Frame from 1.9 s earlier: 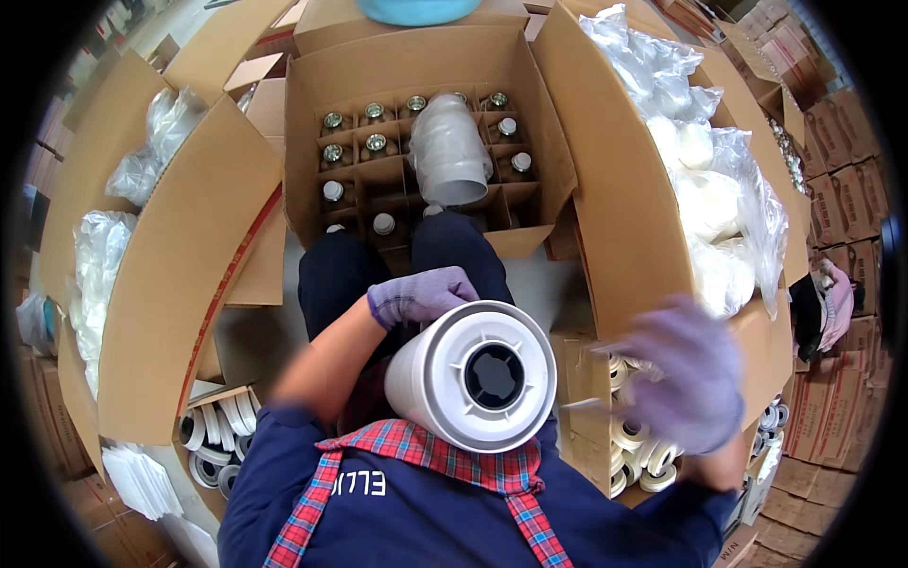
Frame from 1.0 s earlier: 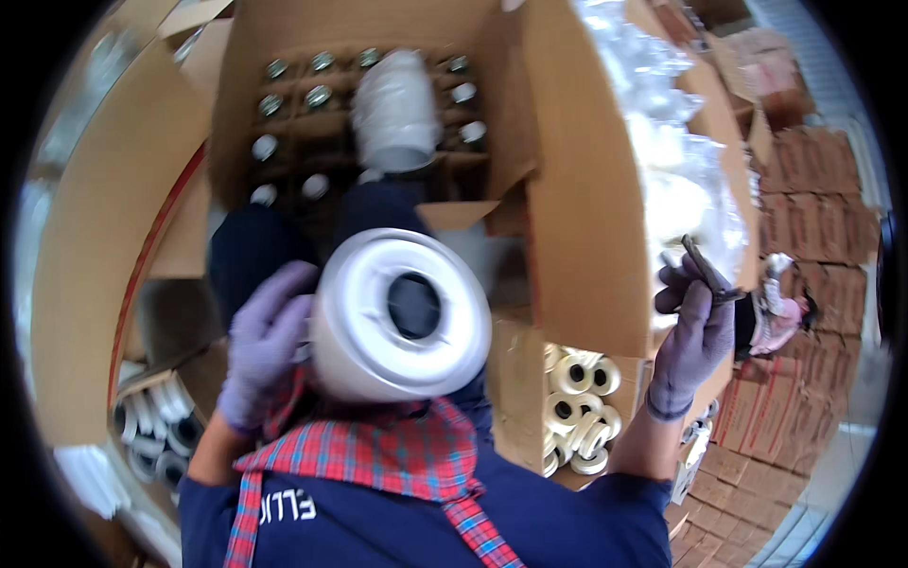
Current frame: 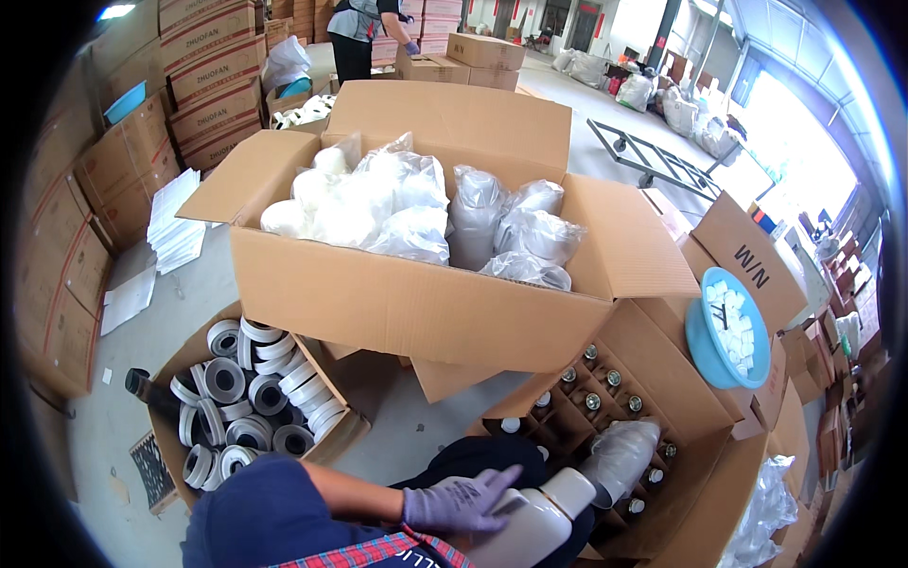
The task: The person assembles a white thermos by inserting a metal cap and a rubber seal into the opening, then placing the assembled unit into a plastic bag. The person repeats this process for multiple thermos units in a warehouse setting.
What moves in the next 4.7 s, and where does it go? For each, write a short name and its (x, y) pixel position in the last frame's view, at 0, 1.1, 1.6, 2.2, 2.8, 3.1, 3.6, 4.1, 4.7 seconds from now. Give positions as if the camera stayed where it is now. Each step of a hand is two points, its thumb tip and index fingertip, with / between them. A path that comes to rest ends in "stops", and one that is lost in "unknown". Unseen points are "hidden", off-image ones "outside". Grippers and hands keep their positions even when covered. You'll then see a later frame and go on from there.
white thermos with handle: (522, 525) (521, 531) (521, 531) (521, 531) (521, 531) (521, 531) (507, 539) (500, 522) (473, 150)
clear plastic bag: (477, 210) (727, 331) (693, 350) (632, 442) (624, 426) (574, 472) (537, 490) (522, 490) (461, 124)
left hand: (510, 526)/(517, 487) (683, 364)/(712, 297) (646, 414)/(655, 373) (589, 380)/(594, 376) (572, 434)/(562, 430) (504, 475)/(510, 472) (452, 527)/(467, 518) (487, 509)/(488, 505) (472, 190)/(467, 170)
right hand: outside/(688, 565) (683, 351)/(694, 332) (668, 416)/(684, 403) (670, 487)/(654, 481) (638, 476)/(648, 463) (584, 523)/(592, 515) (548, 557)/(565, 545) outside outside/(530, 560)

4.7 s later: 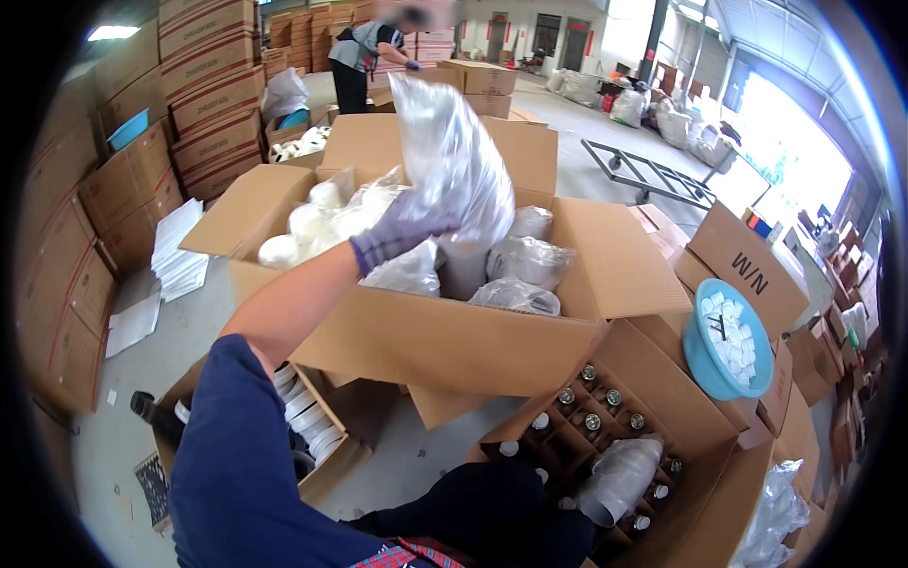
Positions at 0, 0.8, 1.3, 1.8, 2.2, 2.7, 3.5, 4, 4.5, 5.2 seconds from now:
white thermos with handle: (465, 185) (498, 245) (477, 207) (483, 210) (490, 256) (470, 322) (472, 293) (472, 293) (472, 293) hidden
clear plastic bag: (454, 159) (508, 219) (482, 183) (491, 190) (491, 228) (474, 312) (472, 289) (472, 289) (472, 289) hidden
white thermos shell with handle: (463, 273) (463, 273) (463, 273) (463, 273) (463, 273) (463, 273) (483, 246) (444, 262) (465, 247) (520, 540)
white thermos cup lid: (474, 214) (474, 214) (474, 214) (474, 214) (474, 214) (474, 214) (482, 219) (443, 222) hidden hidden
plastic-wrapped thermos shell: (514, 298) (514, 298) (511, 335) (519, 350) (534, 317) (531, 333) (552, 310) (552, 310) (552, 310) hidden
left hand: (465, 223)/(461, 204) (456, 250)/(449, 238) (457, 222)/(461, 221) (467, 225)/(463, 227) (472, 247)/(477, 248) (430, 343)/(433, 343) (493, 224)/(498, 206) (475, 225)/(468, 214) (460, 190)/(455, 186) (531, 497)/(549, 477)
right hand: outside (572, 519)/(578, 498) (469, 330)/(475, 333) (491, 329)/(473, 329) (555, 320)/(534, 285) (534, 341)/(529, 316) (588, 432)/(597, 409) (541, 516)/(554, 504) (537, 531)/(546, 519) (554, 557)/(571, 541)

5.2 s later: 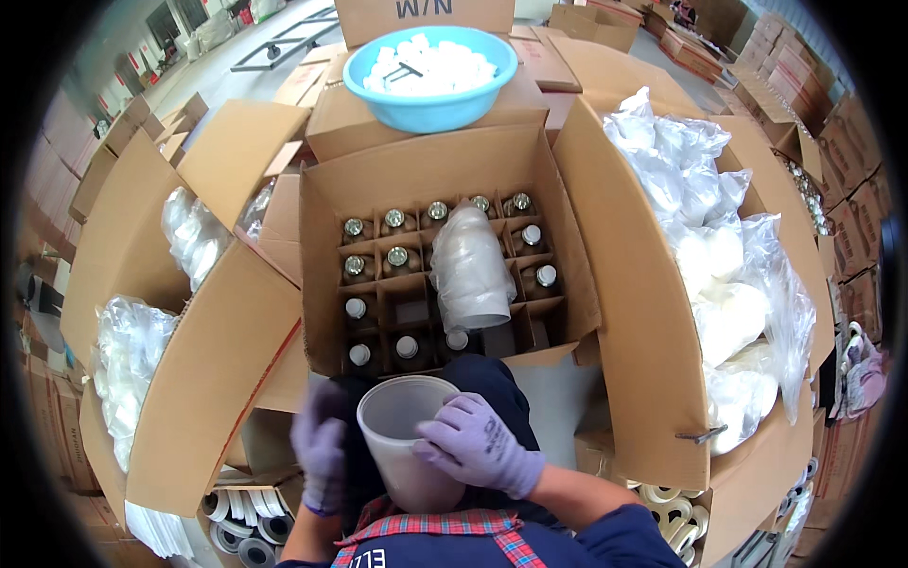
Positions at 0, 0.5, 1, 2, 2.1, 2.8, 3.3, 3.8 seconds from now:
white thermos shell with handle: (414, 443) (443, 441) (443, 441) (551, 486) (550, 487) (552, 473) (550, 469) (592, 433)
silver glass thermos liner: (542, 278) (548, 290) (381, 302) hidden hidden (510, 497) (508, 502) (513, 447)
white thermos cup lid: hidden hidden hidden (432, 532) (432, 528) (352, 515) (352, 515) hidden
left hand: (358, 418)/(352, 384) (342, 404)/(362, 372) (377, 321)/(351, 276) (446, 548)/(447, 486) (447, 546)/(450, 488) (480, 547)/(467, 505) (458, 555)/(445, 523) (468, 533)/(452, 464)
right hand: (428, 450)/(421, 423) (536, 286)/(544, 270) (437, 381)/(460, 303) (581, 478)/(582, 451) (578, 478)/(579, 451) (572, 456)/(562, 432) (545, 446)/(538, 427) (605, 430)/(604, 412)

